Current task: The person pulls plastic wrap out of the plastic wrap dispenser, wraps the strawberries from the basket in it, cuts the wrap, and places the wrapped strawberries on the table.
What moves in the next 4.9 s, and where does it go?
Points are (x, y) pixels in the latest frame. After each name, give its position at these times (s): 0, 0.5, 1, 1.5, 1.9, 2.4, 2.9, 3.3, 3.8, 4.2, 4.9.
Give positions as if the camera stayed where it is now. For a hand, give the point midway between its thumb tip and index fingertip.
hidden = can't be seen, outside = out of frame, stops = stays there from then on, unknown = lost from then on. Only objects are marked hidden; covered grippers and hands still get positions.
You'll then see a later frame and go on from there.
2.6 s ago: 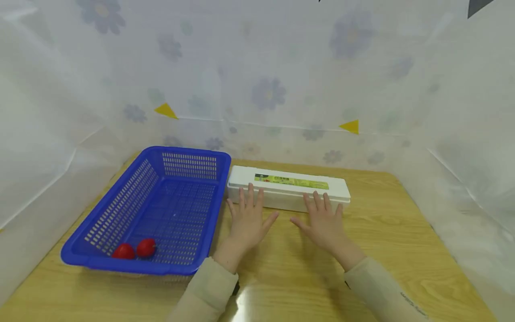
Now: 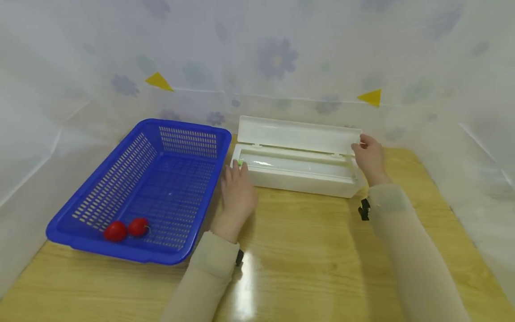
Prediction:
left hand: (248, 173) (251, 166) (249, 162) (249, 160) (248, 156) (249, 152) (248, 151) (248, 150) (248, 149) (247, 146) (246, 138)
right hand: (360, 138) (351, 154) (351, 172) (354, 163) (355, 161) (356, 157) (357, 155) (360, 154) (364, 154) (369, 151) (386, 146)

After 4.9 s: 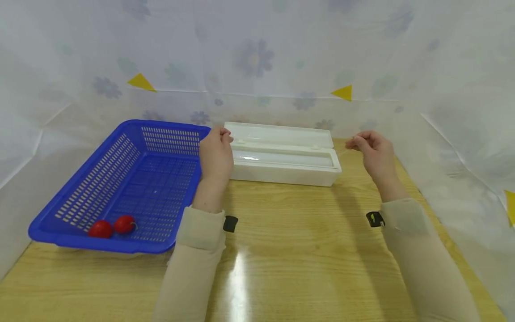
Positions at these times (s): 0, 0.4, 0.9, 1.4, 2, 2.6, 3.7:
clear plastic wrap sheet: (287, 150) (288, 149) (287, 162) (285, 185) (281, 195) (279, 200) (278, 201)
left hand: (230, 133) (229, 132) (224, 154) (228, 197) (228, 213) (229, 213) (226, 228)
right hand: (355, 137) (368, 137) (373, 155) (363, 204) (339, 220) (334, 227) (330, 245)

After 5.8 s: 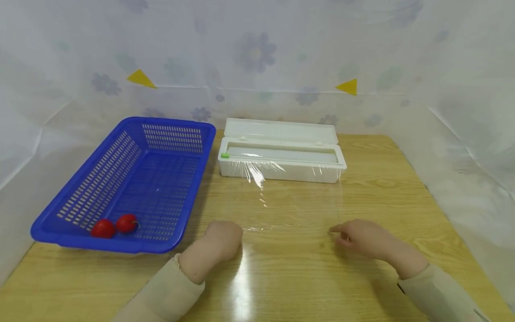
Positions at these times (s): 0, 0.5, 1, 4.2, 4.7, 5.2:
red strawberry: (103, 229) (103, 229) (103, 229) hidden hidden (160, 165)
right hand: (335, 238) (335, 252) stops

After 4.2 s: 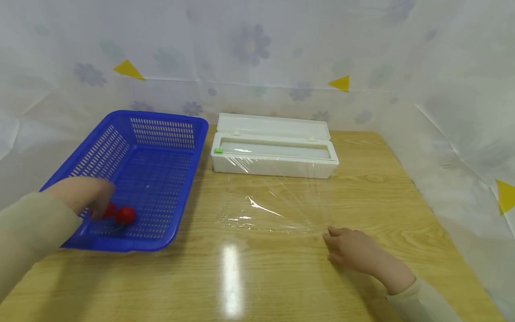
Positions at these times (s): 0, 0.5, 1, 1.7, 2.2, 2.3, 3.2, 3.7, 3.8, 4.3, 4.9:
clear plastic wrap sheet: (274, 201) (274, 201) (274, 201) (274, 201) (274, 201) (274, 201) (279, 206) (278, 205) (278, 203) (278, 201) (276, 186)
red strawberry: hidden hidden (151, 160) (291, 178) (283, 198) (281, 200) (280, 230) (280, 230) (280, 229) (280, 226) (286, 198)
right hand: (328, 248) (328, 249) (328, 249) (329, 249) (329, 251) (329, 251) (333, 240) (328, 238) (327, 238) (331, 231) (327, 210)

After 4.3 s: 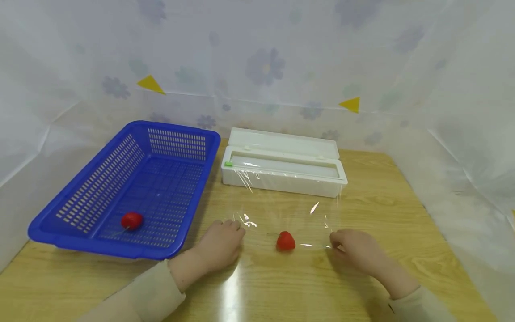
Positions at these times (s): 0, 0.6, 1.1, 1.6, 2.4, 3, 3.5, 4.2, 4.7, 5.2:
clear plastic wrap sheet: (283, 215) (283, 200) (285, 200) (281, 199) (282, 198) (283, 195) (282, 194) (282, 188) (280, 184) (281, 181)
red strawberry: (286, 241) (293, 213) (294, 213) (294, 212) (294, 211) (292, 208) (293, 206) (292, 194) (289, 189) (292, 188)
left hand: (240, 241) (246, 217) (248, 199) (243, 202) (267, 205) (277, 208) (277, 206) (277, 196) (277, 194) (284, 188)
right hand: (338, 250) (335, 228) (333, 212) (327, 211) (309, 211) (298, 206) (299, 204) (306, 188) (299, 193) (304, 185)

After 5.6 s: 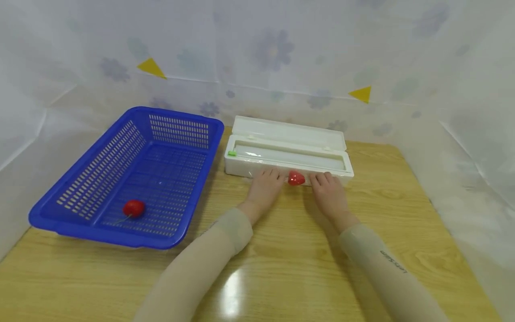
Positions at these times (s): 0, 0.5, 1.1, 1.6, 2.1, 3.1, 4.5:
clear plastic wrap sheet: (287, 175) (287, 176) (284, 177) (284, 176) (280, 177) (302, 179) (261, 175)
left hand: (284, 177) (283, 179) (260, 169) (243, 167) (241, 167) (235, 161) (236, 162)
right hand: (315, 179) (314, 182) (314, 183) (313, 184) (300, 177) (243, 153) (260, 158)

